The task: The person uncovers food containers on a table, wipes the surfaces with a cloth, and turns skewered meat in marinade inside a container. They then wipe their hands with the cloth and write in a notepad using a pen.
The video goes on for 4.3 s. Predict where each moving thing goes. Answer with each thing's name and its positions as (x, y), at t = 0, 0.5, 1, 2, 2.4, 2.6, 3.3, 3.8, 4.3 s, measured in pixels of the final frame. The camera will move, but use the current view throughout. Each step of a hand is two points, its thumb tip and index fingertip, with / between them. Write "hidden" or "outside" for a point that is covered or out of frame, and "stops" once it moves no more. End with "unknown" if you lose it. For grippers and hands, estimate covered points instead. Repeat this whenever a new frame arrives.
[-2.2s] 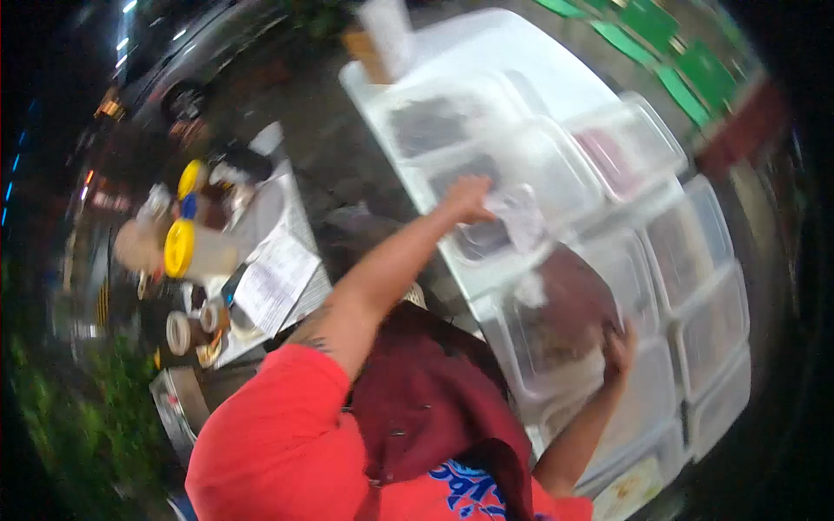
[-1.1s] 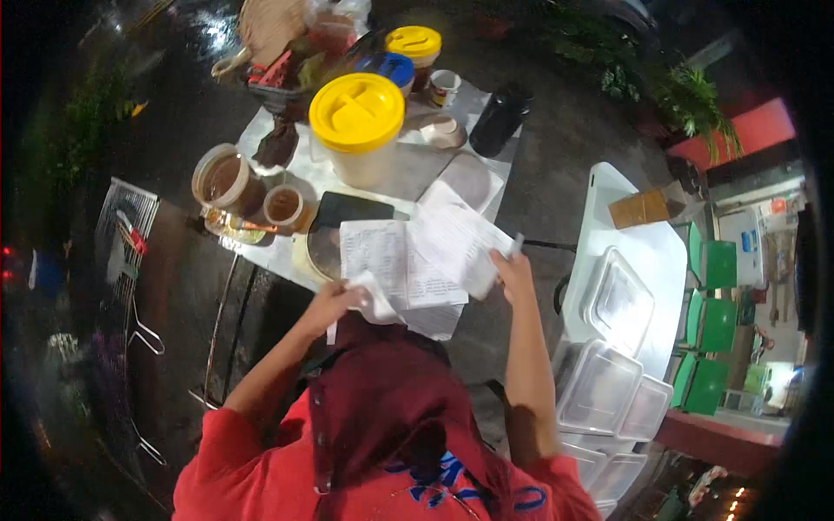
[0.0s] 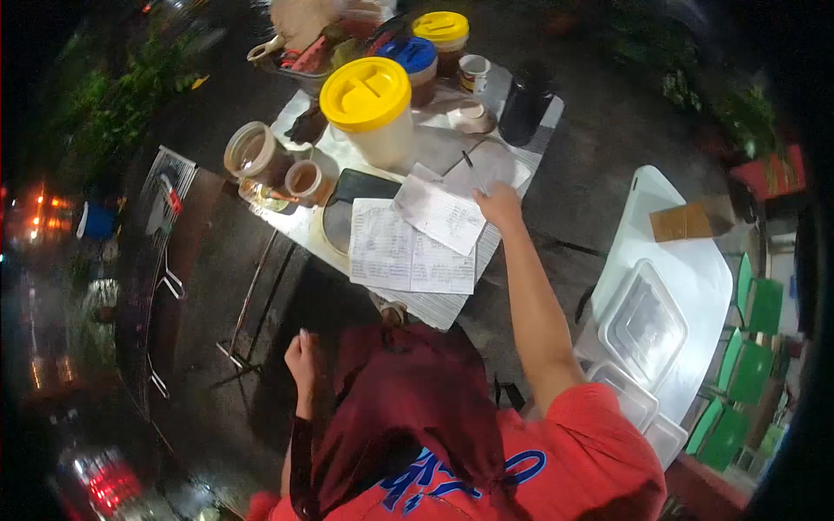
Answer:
small scrap of litter: hidden hidden hidden (331, 282) (356, 273) (346, 292) hidden hidden hidden
left hand: (305, 333)/(314, 340) (348, 351)/(354, 339) (278, 433)/(269, 423) (318, 432)/(299, 424) (305, 406)/(282, 399) (303, 394)/(280, 388) (318, 405)/(296, 394) (329, 401)/(305, 392) (314, 404)/(316, 411)
right hand: (481, 193)/(492, 189) (359, 321)/(360, 316) (303, 350)/(301, 349) (349, 327)/(354, 319) (354, 282)/(353, 270) (348, 290)/(350, 286) (369, 263)/(376, 263) (374, 260)/(386, 256) (366, 260)/(372, 250)

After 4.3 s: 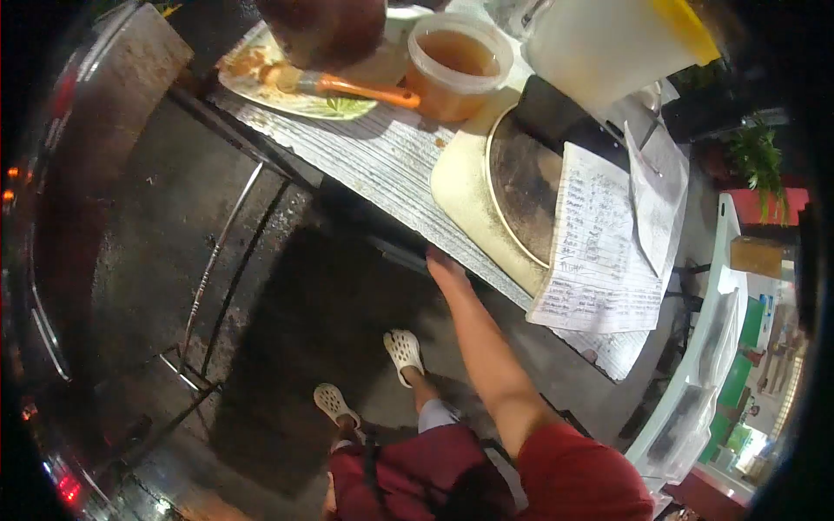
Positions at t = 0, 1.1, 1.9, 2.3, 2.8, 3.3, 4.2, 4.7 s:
clear plastic container lid: hidden (684, 433) (684, 433) (684, 433) (684, 433) (684, 433) (691, 441) (756, 420)
left hand: (336, 472)/(332, 473) outside outside outside unknown
right hand: (430, 254)/(437, 238) (489, 458)/(492, 452) (491, 483)/(487, 476) (491, 478)/(489, 474) (626, 489)/(615, 469) outside outside outside/(684, 518)

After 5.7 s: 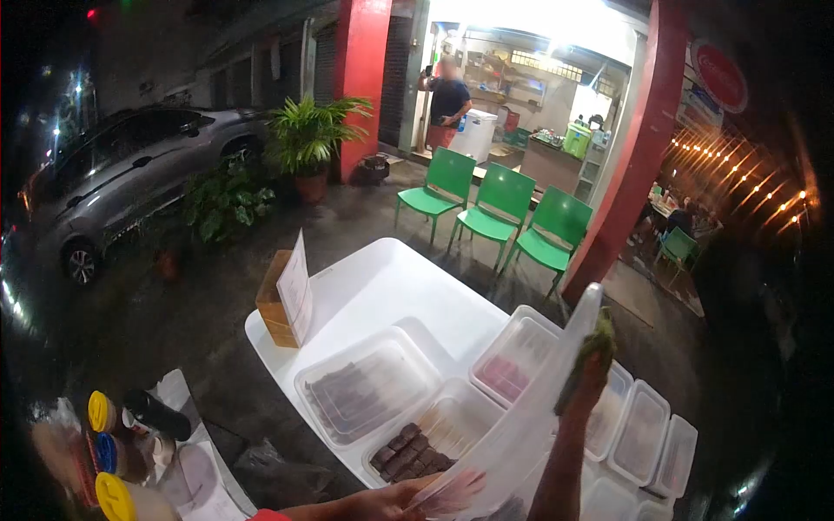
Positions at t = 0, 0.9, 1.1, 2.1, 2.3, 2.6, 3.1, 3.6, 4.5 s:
green cloth: (589, 354) (534, 436) (558, 444) (573, 363) (568, 353) (564, 375) (560, 384) (539, 454) (534, 515)
clear plastic container lid: (528, 410) (534, 394) (529, 407) (514, 455) (520, 453) (512, 467) (492, 454) (474, 454) (454, 445)
left hand: (436, 505)/(462, 472) (466, 491)/(493, 454) (426, 425)/(428, 397) (443, 489)/(473, 458) (434, 486)/(465, 457) (436, 479)/(467, 457) (471, 428)/(481, 414) (446, 423)/(450, 411) (403, 433)/(406, 415)
right hand: (581, 361)/(576, 354) (536, 450)/(549, 427) (567, 456)/(559, 437) (570, 357)/(585, 344) (561, 359)/(588, 328) (552, 386)/(553, 360) (552, 397)/(548, 381) (532, 455)/(539, 445) outside/(543, 504)

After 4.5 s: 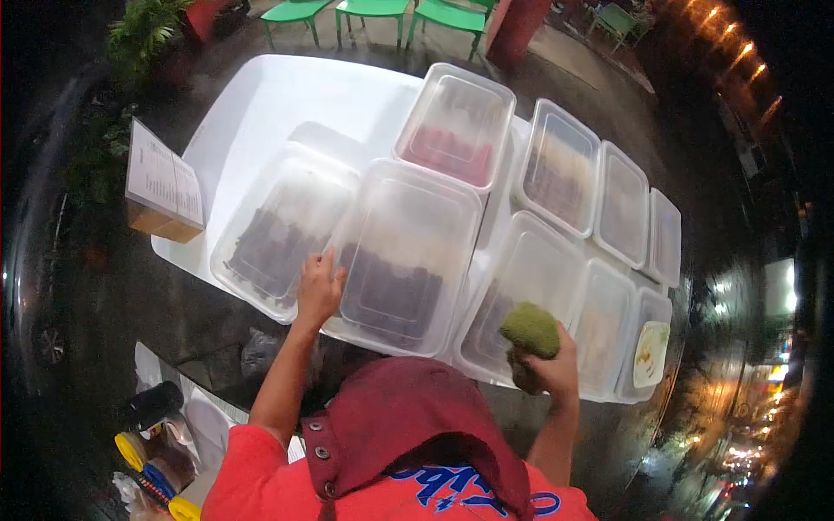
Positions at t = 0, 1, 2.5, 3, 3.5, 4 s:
green cloth: (529, 339) (586, 293) (626, 371) (627, 359) (604, 334) (487, 342)
clear plastic container lid: (524, 293) (541, 304) (516, 303) stops
left hand: (337, 270)/(330, 246) (493, 294)/(491, 274) (576, 239)/(587, 205) (562, 220)/(556, 185) (280, 298)/(259, 279) (288, 291)/(272, 273)
right hand: (523, 352)/(536, 321) (582, 293)/(598, 282) (627, 371)/(623, 366) (629, 355)/(624, 349) (605, 325)/(600, 312) (488, 349)/(485, 332)

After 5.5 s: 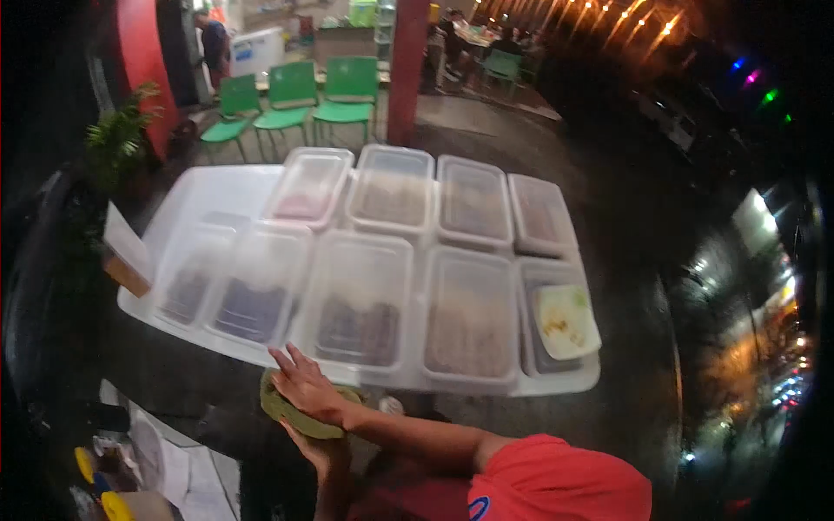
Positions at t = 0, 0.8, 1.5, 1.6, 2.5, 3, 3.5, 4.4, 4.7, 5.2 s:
green cloth: (302, 409) (536, 390) (620, 336) (623, 333) (590, 298) (610, 345) (641, 315) (652, 313) (622, 289) (465, 422)
clear plastic container lid: (555, 317) (555, 317) (555, 317) (555, 317) (553, 319) (553, 322) (584, 319) (526, 251) (506, 293) (442, 377)
square white plate with sauce stains: (567, 322) (567, 322) (567, 313) (562, 287) (549, 220) stops
marinated meat skewer: hidden hidden hidden hidden hidden hidden hidden (593, 331) (580, 331) (561, 332)
left hand: (284, 414)/(291, 383) (498, 384)/(493, 374) (556, 340)/(542, 335) (550, 318)/(535, 311) (533, 327)/(523, 323) (533, 348)/(529, 346) (589, 337)/(571, 315) (541, 265)/(527, 262) (517, 330)/(504, 324) (461, 438)/(447, 433)
right hand: (275, 379)/(276, 349) (529, 396)/(533, 370) (621, 321)/(622, 315) (624, 319)/(624, 314) (584, 305)/(586, 284) (622, 351)/(611, 344) (642, 321)/(639, 305) (637, 327)/(635, 314) (618, 316)/(616, 300) (568, 303)/(565, 302)

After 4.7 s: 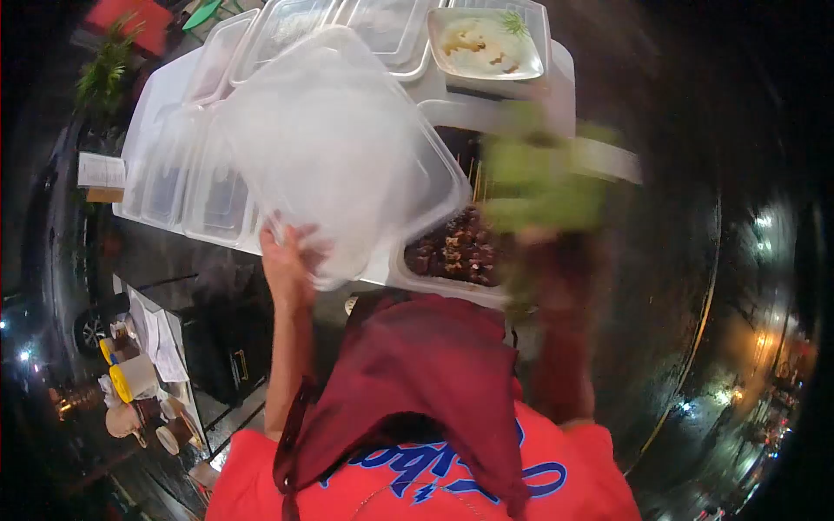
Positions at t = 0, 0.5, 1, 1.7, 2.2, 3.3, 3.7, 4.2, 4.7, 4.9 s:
green cloth: (545, 189) (275, 315) (281, 319) (276, 318) hidden hidden hidden (267, 311) hidden hidden
clear plastic container lid: (341, 156) (281, 254) (284, 258) (282, 259) hidden hidden hidden (276, 247) hidden hidden
marinated meat skewer: (484, 232) (470, 219) (499, 223) (515, 229) (504, 227) (499, 224) (509, 234) (503, 229) (490, 245) (486, 244)
left hand: (288, 226)/(285, 213) (256, 334)/(254, 323) stops
right hand: (511, 242)/(522, 207) (457, 180)/(459, 177) (498, 179)/(502, 179) (528, 185)/(535, 186) (502, 180)/(507, 183) (497, 184)/(503, 180) (507, 186)/(511, 184) (493, 180)/(501, 184) (486, 177)/(499, 183) (472, 178)/(484, 177)

